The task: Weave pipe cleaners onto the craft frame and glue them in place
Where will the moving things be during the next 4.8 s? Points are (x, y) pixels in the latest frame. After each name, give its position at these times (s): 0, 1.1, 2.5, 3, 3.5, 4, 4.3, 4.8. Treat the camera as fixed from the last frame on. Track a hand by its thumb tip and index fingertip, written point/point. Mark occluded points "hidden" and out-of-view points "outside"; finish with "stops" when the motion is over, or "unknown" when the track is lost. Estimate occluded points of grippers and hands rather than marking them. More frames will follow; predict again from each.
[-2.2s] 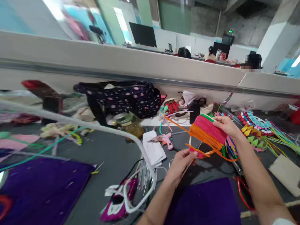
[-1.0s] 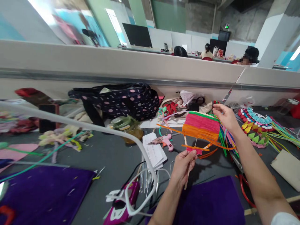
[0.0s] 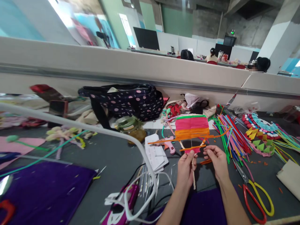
fan-shaped craft frame woven with pink and orange pipe cleaners: (192, 131) (196, 134) (200, 136) (201, 136) (203, 137) (197, 135) (200, 136) (194, 134)
left hand: (194, 151)/(194, 154) (195, 152)/(195, 155) (197, 155)/(198, 159) (197, 154)/(199, 158) (198, 156)/(200, 158) (194, 153)/(195, 158) (196, 153)/(196, 158) (193, 153)/(194, 159)
right hand: (208, 150)/(206, 149) (204, 152)/(203, 150) (203, 155)/(204, 151) (206, 155)/(207, 152) (205, 151)/(206, 153) (202, 154)/(203, 152) (205, 153)/(203, 153) (204, 152)/(203, 153)

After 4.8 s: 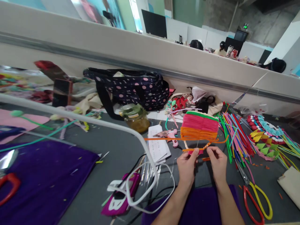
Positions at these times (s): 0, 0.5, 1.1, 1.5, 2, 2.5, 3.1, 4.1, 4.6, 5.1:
fan-shaped craft frame woven with pink and orange pipe cleaners: (199, 130) (204, 132) (210, 136) (204, 132) (212, 137) (204, 132) (204, 133) (205, 133) (206, 136) (203, 134)
left hand: (198, 149)/(197, 156) (200, 150)/(199, 156) (203, 151)/(202, 157) (200, 150)/(199, 155) (205, 153)/(204, 159) (200, 151)/(199, 155) (200, 149)/(199, 155) (201, 151)/(199, 156) (201, 151)/(198, 158) (201, 151)/(198, 155)
right hand: (209, 150)/(207, 150) (207, 150)/(208, 149) (210, 152)/(210, 151) (208, 152)/(209, 149) (211, 157)/(210, 158) (208, 149)/(209, 154) (209, 152)/(208, 153) (210, 155)/(207, 153) (208, 155)/(206, 154) (212, 151)/(207, 149)

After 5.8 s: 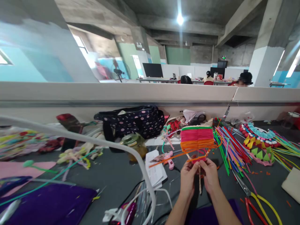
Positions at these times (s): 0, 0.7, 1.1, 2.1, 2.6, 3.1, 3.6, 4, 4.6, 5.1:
fan-shaped craft frame woven with pink and orange pipe cleaners: (197, 141) (197, 142) (197, 141) (186, 150) (193, 144) (195, 143) (190, 153) (188, 154) (194, 146) (196, 142)
left hand: (199, 162)/(196, 157) (190, 161)/(191, 162) (191, 161)/(191, 162) (189, 161)/(188, 160) (188, 160)/(188, 160) (188, 160)/(187, 160) (189, 161)/(188, 162) stops
right hand: (200, 162)/(199, 161) (200, 161)/(200, 162) (199, 162)/(198, 163) (195, 169)/(196, 167) (198, 163)/(200, 165) (198, 163)/(200, 165) (197, 170)/(196, 170) (196, 170)/(195, 169) (199, 166)/(200, 165) (198, 163)/(198, 164)

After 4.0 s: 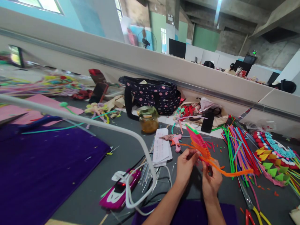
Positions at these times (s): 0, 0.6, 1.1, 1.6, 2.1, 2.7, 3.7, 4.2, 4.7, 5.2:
fan-shaped craft frame woven with pink and orange pipe cleaners: (199, 145) (207, 139) (211, 136) (210, 139) (193, 144) (213, 137) (210, 136) (202, 144) (207, 139) (212, 137)
right hand: (205, 164)/(203, 163) (208, 161)/(208, 161) (208, 159)/(207, 159) (209, 162)/(210, 162) (205, 166)/(202, 165) (211, 159)/(210, 159) (207, 159)/(206, 159) (206, 165)/(205, 163) (206, 162)/(206, 162) (208, 159)/(208, 159)

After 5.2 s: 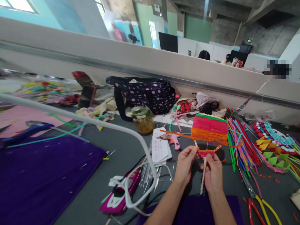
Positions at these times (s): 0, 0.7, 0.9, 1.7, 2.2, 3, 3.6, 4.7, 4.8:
fan-shaped craft frame woven with pink and orange pipe cleaners: (210, 132) (209, 133) (208, 132) (208, 134) (205, 134) stops
left hand: (197, 148)/(198, 150) (199, 149)/(199, 147) (202, 152)/(199, 146) (205, 155)/(204, 151) (204, 155)/(203, 154) (203, 155)/(202, 154) (203, 153)/(202, 152) (204, 153)/(205, 153) (205, 153)/(205, 153)

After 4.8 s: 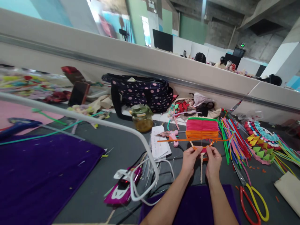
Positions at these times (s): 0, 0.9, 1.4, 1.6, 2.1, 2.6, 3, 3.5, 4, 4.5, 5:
fan-shaped craft frame woven with pink and orange pipe cleaners: (202, 132) (203, 133) (205, 134) (205, 134) (204, 137) (200, 138) (203, 139) (201, 141) (197, 138) (202, 139) (207, 140)
left hand: (203, 148)/(202, 148) (204, 149)/(202, 149) (205, 150)/(204, 151) (206, 151)/(204, 151) (202, 146)/(202, 147) (200, 147)/(198, 150) (203, 149)/(201, 152) (202, 148)/(201, 152) (197, 145)/(197, 147) (199, 145)/(198, 147) (195, 144)/(195, 145)
right hand: (208, 147)/(207, 148) (221, 143)/(222, 140) (223, 141)/(221, 145) (220, 141)/(220, 143) (215, 143)/(215, 143) (217, 144)/(223, 139) (217, 134)/(216, 127) (206, 131)/(202, 128) (216, 145)/(215, 150) (214, 147)/(214, 148) (220, 146)/(219, 151)

